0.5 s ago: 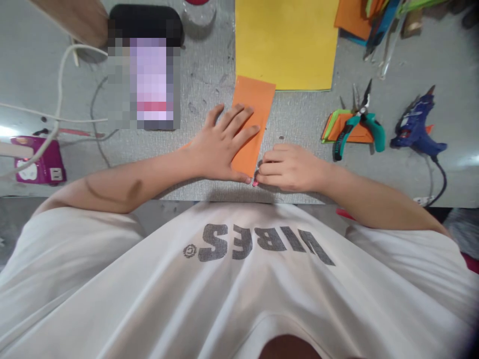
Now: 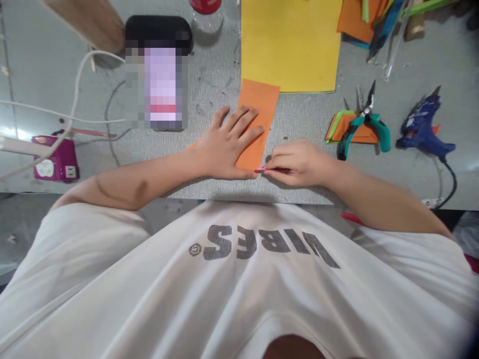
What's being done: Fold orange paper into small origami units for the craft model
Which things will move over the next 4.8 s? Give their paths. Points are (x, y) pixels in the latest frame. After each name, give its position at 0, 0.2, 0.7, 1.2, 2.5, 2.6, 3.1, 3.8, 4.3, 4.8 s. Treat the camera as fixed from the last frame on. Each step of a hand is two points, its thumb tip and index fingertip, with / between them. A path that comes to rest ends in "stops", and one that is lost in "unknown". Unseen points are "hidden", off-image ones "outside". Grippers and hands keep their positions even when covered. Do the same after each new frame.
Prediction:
orange paper strip: (255, 125) (255, 126) (253, 128) (252, 127) (255, 141) stops
small pink glue pen: (267, 171) (265, 167) (269, 148) (267, 147) (283, 120) (287, 111) (282, 116) (265, 167) (253, 189) (270, 160)
left hand: (257, 177)/(264, 129) (257, 177)/(263, 130) (259, 177)/(264, 127) (259, 165)/(259, 118) (254, 182)/(262, 135) (255, 183)/(263, 136) (255, 180)/(263, 134) (253, 167)/(266, 133) stops
right hand: (265, 171)/(271, 175) (261, 168)/(264, 171) (264, 148)/(274, 159) (264, 146)/(274, 157) (279, 114)/(287, 128) (280, 109)/(291, 126) (283, 114)/(280, 122) (265, 167)/(268, 170) (254, 190)/(257, 194) (268, 159)/(274, 165)

